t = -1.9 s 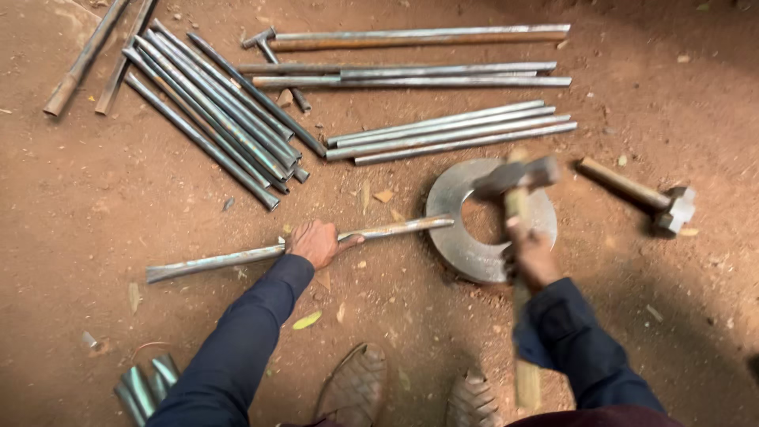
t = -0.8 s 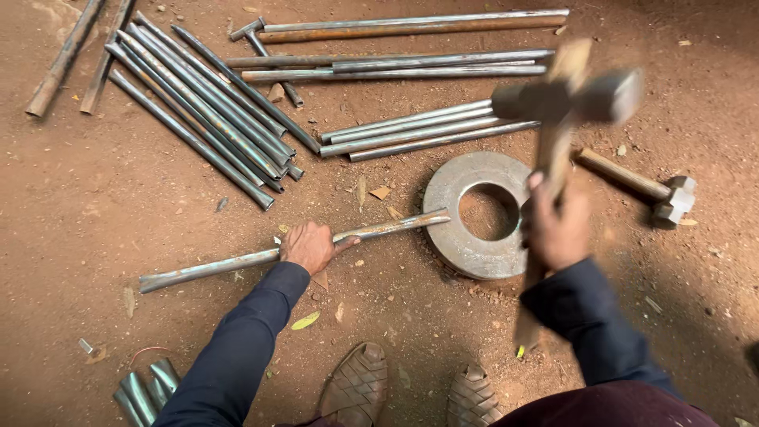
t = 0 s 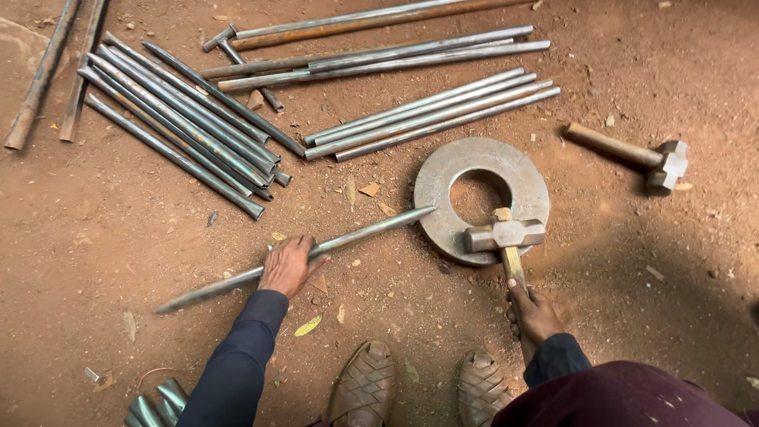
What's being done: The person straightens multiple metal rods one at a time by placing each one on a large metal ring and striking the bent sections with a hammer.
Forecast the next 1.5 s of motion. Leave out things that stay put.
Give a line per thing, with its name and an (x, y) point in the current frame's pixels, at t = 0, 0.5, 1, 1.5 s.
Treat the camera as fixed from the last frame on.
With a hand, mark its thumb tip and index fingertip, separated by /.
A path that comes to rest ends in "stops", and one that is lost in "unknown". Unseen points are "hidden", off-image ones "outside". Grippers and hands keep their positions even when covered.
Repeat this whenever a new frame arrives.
steel pipe with flattened ends: (296, 259) (297, 260) (307, 258) (332, 249)
left hand: (327, 258)/(310, 249) (323, 265)/(311, 247) (319, 264)/(316, 250) (300, 268)/(310, 248)

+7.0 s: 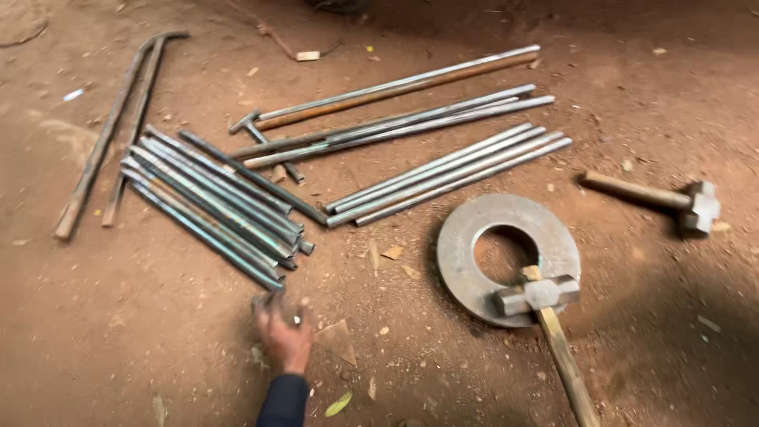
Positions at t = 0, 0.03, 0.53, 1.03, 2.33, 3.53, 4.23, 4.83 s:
steel pipe: (445, 179) (445, 179) (445, 179) (443, 147) (355, 301) (340, 339) (330, 336) (339, 341)
left hand: (304, 301)/(277, 287) (306, 297)/(282, 284) (349, 215)/(340, 200) (348, 210)/(346, 197) (237, 374)/(231, 347) (366, 326)/(351, 323) (359, 308)/(348, 323) (367, 318)/(354, 324)
right hand: (662, 399)/(663, 372) (648, 376)/(649, 350) (566, 378)/(571, 364) unknown

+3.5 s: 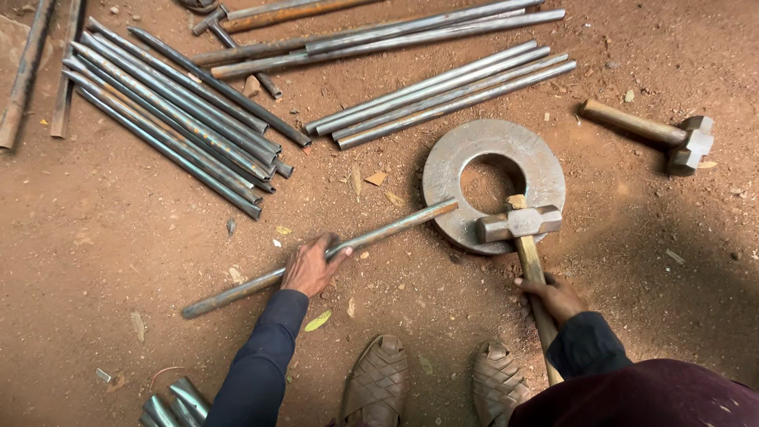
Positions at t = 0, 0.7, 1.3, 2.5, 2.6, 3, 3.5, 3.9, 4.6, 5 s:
long-handled sledgehammer: (529, 259) (525, 254) (527, 253) (530, 258) (531, 259) (539, 246) (530, 201) (535, 199) (525, 195) (537, 195)
steel pipe: (323, 257) (312, 255) (321, 260) (334, 271) (332, 273) (313, 260) (308, 254) (314, 254) (315, 258) (307, 261)
left hand: (350, 253)/(334, 250) (343, 236)/(331, 251) (350, 245)/(337, 252) (355, 250)/(346, 267) (355, 250)/(343, 272) (354, 238)/(330, 253) (360, 230)/(326, 250) (364, 227)/(331, 241) (361, 228)/(328, 246) (361, 228)/(326, 247)
right hand: (519, 284)/(522, 283) (516, 279)/(520, 288) (518, 277)/(522, 285) (519, 276)/(521, 281) (523, 278)/(519, 280) (525, 269)/(531, 270) (507, 220)/(514, 201) (520, 216)/(526, 198) (512, 195)/(516, 208) (513, 191)/(506, 209)

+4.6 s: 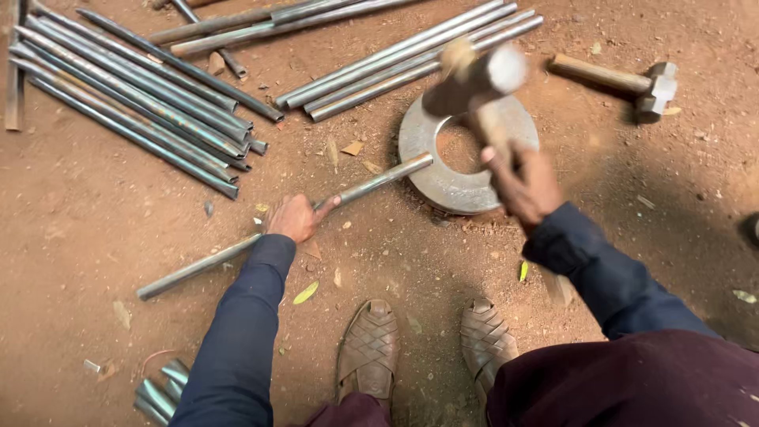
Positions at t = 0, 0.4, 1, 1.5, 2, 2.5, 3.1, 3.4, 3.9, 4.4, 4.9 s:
long-handled sledgehammer: (498, 142) (511, 142) (586, 54) (512, 105) (483, 156) (469, 173) (463, 169) (488, 201) (500, 207) (520, 162) (472, 163)
steel pipe: (287, 227) (286, 227) (283, 226) (286, 221) (278, 227) (278, 229) (276, 233) (282, 233) (291, 233) (281, 232) (268, 233)
left hand: (339, 200)/(307, 221) (339, 199)/(305, 223) (339, 202)/(304, 224) (339, 197)/(303, 215) (337, 204)/(301, 227) (338, 203)/(304, 219) (333, 203)/(306, 224) (330, 206)/(304, 221) (326, 223)/(305, 216) (328, 212)/(310, 216) (332, 211)/(306, 222)
right hand: (488, 150)/(493, 165) (488, 147)/(483, 167) (570, 87)/(545, 113) (506, 119)/(502, 146) (472, 154)/(474, 178) (468, 172)/(467, 187) (466, 162)/(463, 179) (489, 203)/(484, 222) (502, 209)/(492, 233) (515, 169)/(508, 183) (464, 164)/(467, 178)

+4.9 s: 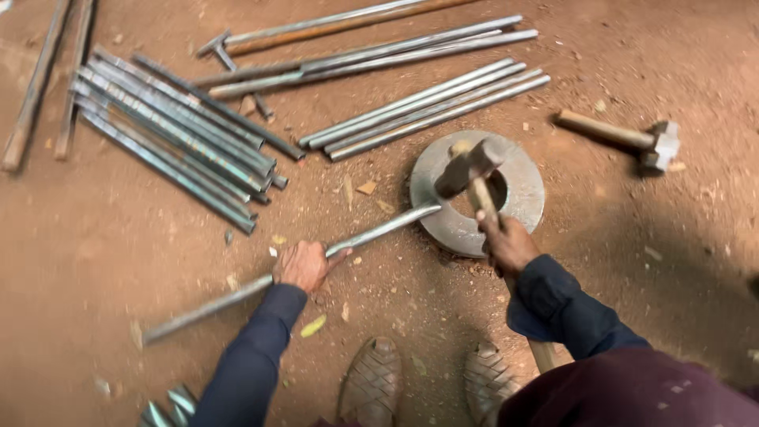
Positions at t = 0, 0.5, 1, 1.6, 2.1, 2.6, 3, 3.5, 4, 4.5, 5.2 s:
long-handled sledgehammer: (489, 216) (498, 199) (525, 154) (518, 181) (485, 208) (509, 186) (511, 237) (534, 260) stops
steel pipe: (291, 273) (297, 273) (291, 269) (295, 271) (294, 272) (288, 278) (295, 273) (319, 272) (265, 180) (326, 255) (347, 280)
left hand: (352, 255)/(326, 263) (353, 254)/(324, 260) (348, 248)/(326, 255) (350, 252)/(326, 258) (350, 253)/(324, 262) (346, 259)/(323, 262) (340, 260)/(318, 262) (329, 266)/(302, 261) (264, 193)/(263, 213) (268, 237)/(309, 237) (378, 277)/(357, 275)
right hand: (481, 217)/(483, 229) (489, 206)/(490, 222) (521, 166)/(516, 176) (514, 183)/(508, 200) (474, 213)/(478, 227) (498, 200)/(499, 211) (495, 255)/(500, 259) (517, 275)/(533, 270) (469, 231)/(480, 204) (428, 241)/(424, 216) (451, 249)/(447, 233)

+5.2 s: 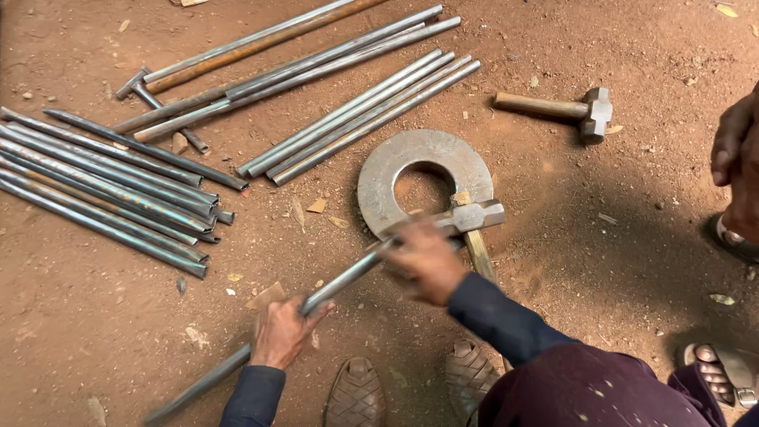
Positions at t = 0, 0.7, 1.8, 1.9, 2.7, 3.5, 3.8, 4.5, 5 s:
long-handled sledgehammer: (479, 254) (526, 236) (506, 246) (476, 259) (475, 261) (477, 267) (474, 271) (478, 272) (479, 262)
steel pipe: (296, 317) (260, 336) (284, 334) (284, 336) (303, 317) (269, 320) (263, 315) (270, 297) (293, 283)
left hand: (327, 307)/(309, 308) (295, 323)/(275, 326) (319, 314)/(301, 328) (322, 315)/(303, 325) (319, 307)/(303, 320) (311, 286)/(292, 303) (314, 276)/(291, 307) (318, 270)/(289, 288) (319, 267)/(293, 291)
right hand: (392, 267)/(383, 252) (503, 242)/(505, 243) (487, 255)/(492, 256) (467, 273)/(478, 250) (460, 275)/(464, 264) (462, 277)/(466, 276) (459, 282)/(464, 283) (463, 286)/(472, 294) (461, 278)/(471, 284)

